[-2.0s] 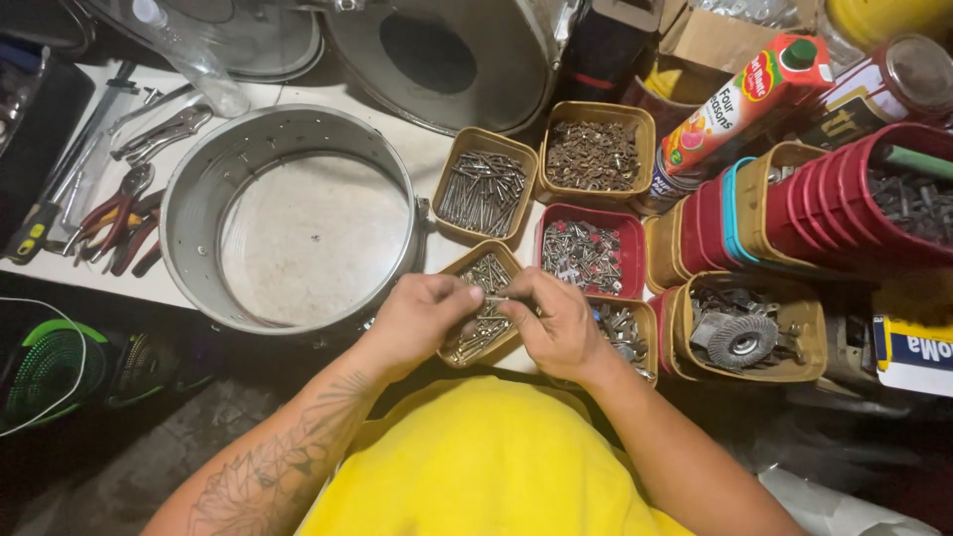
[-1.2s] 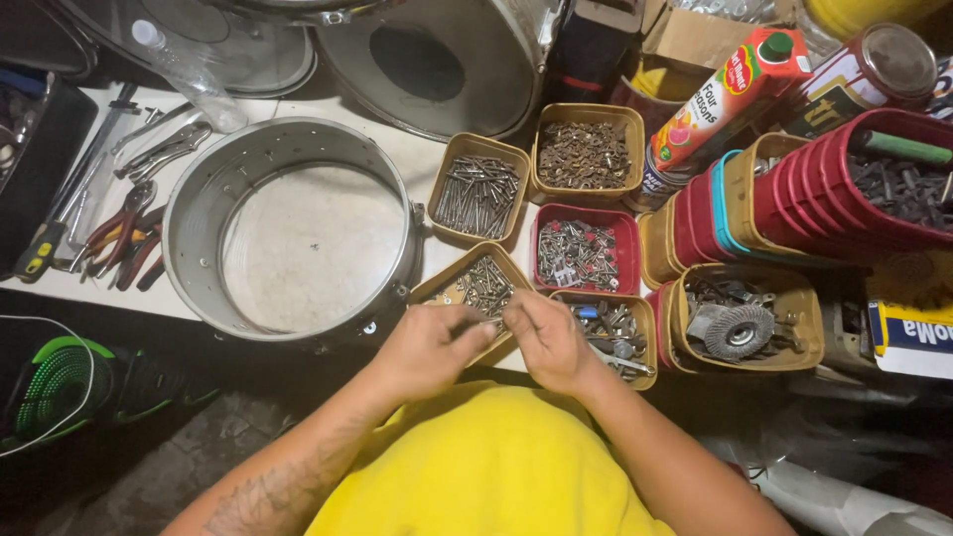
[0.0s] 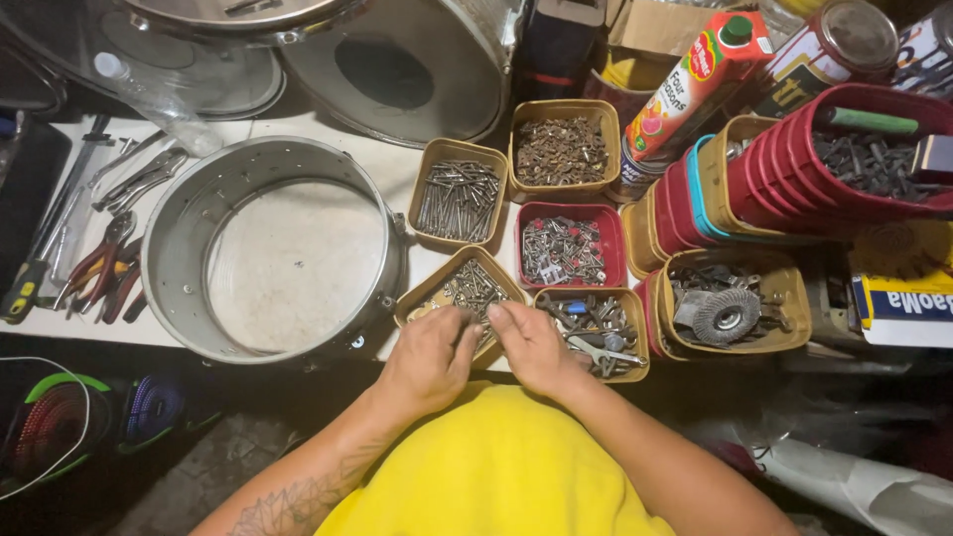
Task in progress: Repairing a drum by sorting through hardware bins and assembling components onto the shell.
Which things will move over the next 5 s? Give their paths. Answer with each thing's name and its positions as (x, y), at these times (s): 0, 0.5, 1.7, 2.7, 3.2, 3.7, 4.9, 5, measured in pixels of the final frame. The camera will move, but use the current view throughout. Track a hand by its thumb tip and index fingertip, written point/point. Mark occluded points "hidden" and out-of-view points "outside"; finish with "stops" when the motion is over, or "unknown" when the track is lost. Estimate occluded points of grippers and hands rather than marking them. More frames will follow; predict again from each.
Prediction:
silver threaded tension rod: hidden hidden (501, 327) (550, 326) (555, 321) (540, 324) (560, 340) (560, 339)
left hand: (476, 330)/(477, 327) (480, 319)/(476, 333) (489, 333)/(485, 340) (546, 333)/(538, 326) (538, 299)/(536, 330) (530, 335)/(527, 323) (545, 324)/(528, 347) (545, 326)/(528, 346)
right hand: (491, 308)/(499, 340) (495, 307)/(502, 338) (505, 328)/(502, 322) (562, 327)/(557, 322) (559, 332)/(561, 319) (549, 331)/(550, 319) (568, 360)/(564, 339) (570, 360)/(564, 341)

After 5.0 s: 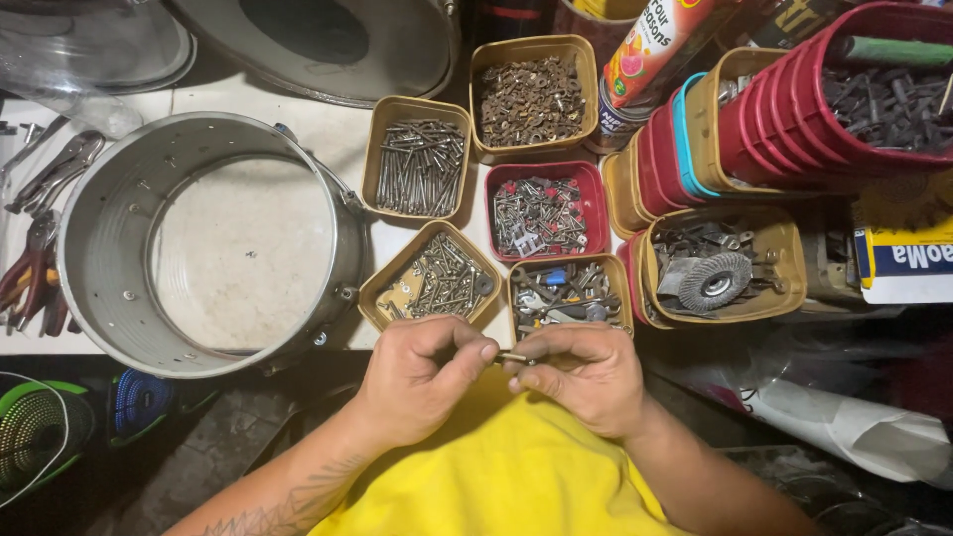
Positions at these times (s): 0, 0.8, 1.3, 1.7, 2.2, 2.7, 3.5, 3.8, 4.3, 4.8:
silver threaded tension rod: (509, 357) (507, 360) (501, 358) (507, 364) (521, 376) (515, 373) (505, 393) (501, 383) (497, 378) (495, 310)
small metal lug nut: (530, 362) (562, 377) (567, 390) (573, 375) (548, 372) (532, 370) hidden hidden hidden hidden
left hand: (492, 344)/(474, 367) (493, 367)/(487, 364) (490, 364)/(483, 361) (499, 372)/(492, 366) (515, 380)/(502, 378) (500, 378)/(487, 382) (486, 401)/(478, 408) (479, 392)/(472, 394) (477, 386)/(466, 389) (487, 328)/(483, 334)
right hand: (522, 380)/(516, 357) (572, 389)/(538, 380) (580, 407)/(555, 392) (587, 396)/(569, 372) (550, 383)/(551, 357) (522, 391)/(534, 376) (519, 383)/(515, 355) (513, 384)/(505, 367) (512, 360)/(520, 394) (523, 286)/(510, 336)

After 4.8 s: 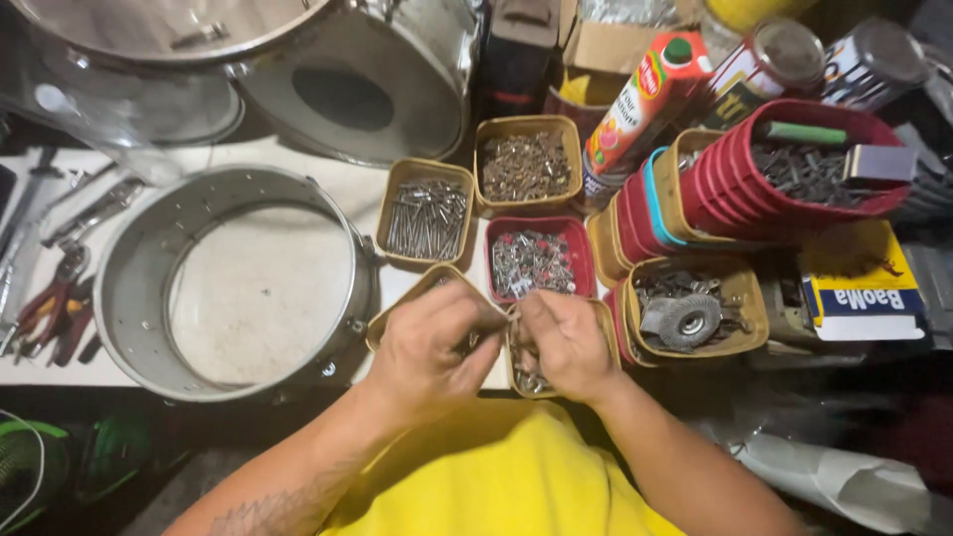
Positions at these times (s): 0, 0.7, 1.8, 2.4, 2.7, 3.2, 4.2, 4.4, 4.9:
silver threaded tension rod: (509, 316) (495, 280) (495, 288) (499, 289) (497, 301) (484, 301) (484, 303) (480, 303) hidden
left hand: (505, 325)/(502, 329) (480, 294)/(482, 289) (478, 302)/(482, 301) (477, 305)/(478, 303) (482, 313)/(487, 317) (474, 312)/(479, 303) (466, 314)/(469, 312) (465, 315)/(468, 314) (468, 326)/(464, 320)
right hand: (531, 300)/(519, 345) (509, 273)/(493, 267) (502, 272)/(495, 285) (534, 280)/(495, 278) (507, 282)/(495, 297) (508, 274)/(498, 312) (521, 299)/(483, 286) (524, 296)/(481, 286) (502, 290)/(495, 291)

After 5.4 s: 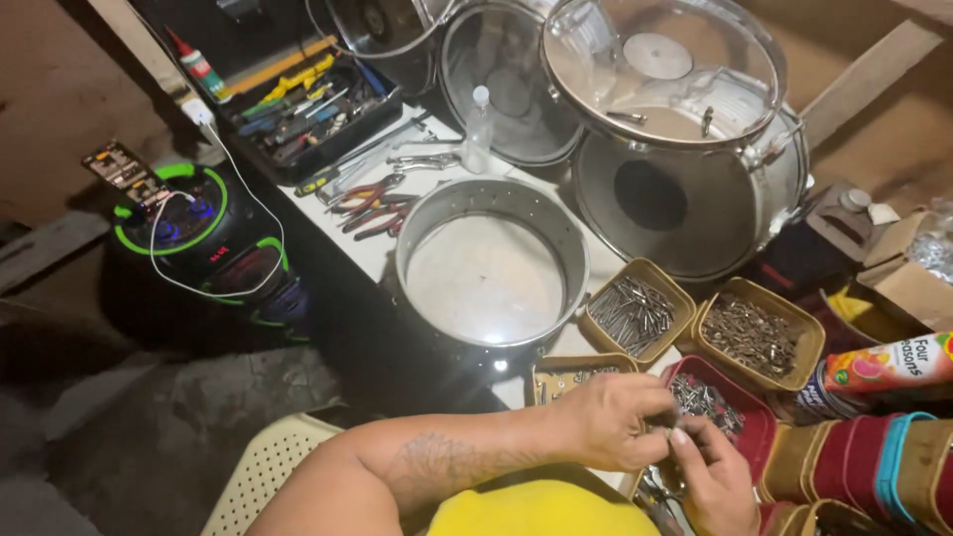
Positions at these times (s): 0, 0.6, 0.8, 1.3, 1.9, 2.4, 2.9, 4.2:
silver threaded tension rod: hidden hidden hidden (657, 420) (638, 406) hidden hidden hidden
left hand: (667, 431)/(658, 432) (644, 427)/(630, 443) (637, 428)/(635, 443) (654, 417)/(650, 431) (639, 409)/(645, 393) (651, 433)/(664, 407) (638, 394)/(648, 388) (650, 407)/(655, 390)
right hand: (676, 435)/(668, 433) (649, 443)/(646, 438) (644, 444)/(645, 442) (656, 435)/(655, 432) (640, 415)/(633, 404) (639, 417)/(624, 425) (642, 425)/(637, 412) (646, 425)/(644, 425)

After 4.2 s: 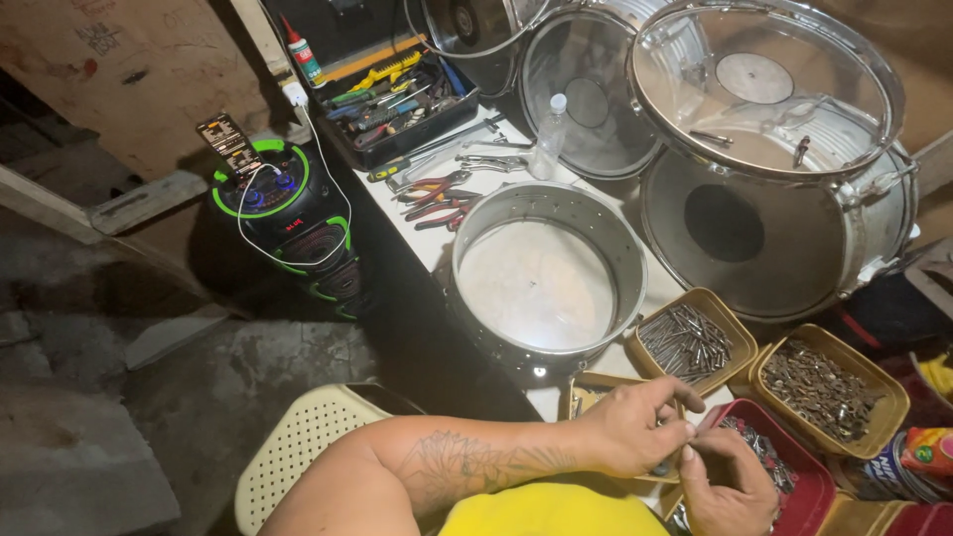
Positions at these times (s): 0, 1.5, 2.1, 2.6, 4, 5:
silver threaded tension rod: hidden hidden (692, 405) (702, 410) hidden (712, 430)
left hand: (691, 426)/(698, 410) (688, 418)/(701, 394) (699, 412)/(709, 373) (708, 417)/(720, 384) (697, 413)/(708, 381) (721, 435)/(734, 422)
right hand: (683, 446)/(681, 445) (698, 444)/(691, 428) (693, 425)/(681, 416) (699, 423)/(680, 426) (683, 430)/(686, 424) (699, 433)/(685, 407)

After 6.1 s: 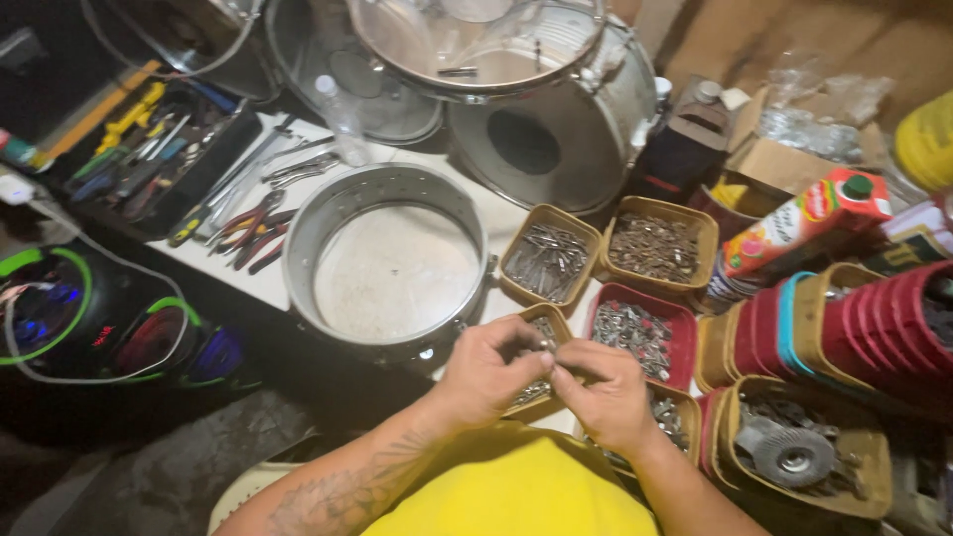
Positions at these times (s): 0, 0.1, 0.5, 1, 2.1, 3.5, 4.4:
silver threaded tension rod: (549, 348) (540, 358) (499, 366) (466, 373) (504, 398) hidden hidden
left hand: (551, 358)/(548, 357) (535, 357)/(534, 355) (489, 364)/(496, 355) (452, 377)/(457, 367) (496, 385)/(478, 406) (334, 260)/(334, 283) (250, 217)/(242, 239)
right hand: (542, 369)/(537, 364) (541, 369)/(540, 367) (509, 369)/(503, 371) (484, 377)/(481, 389) (518, 407)/(512, 384) (322, 262)/(323, 279) (252, 230)/(260, 242)

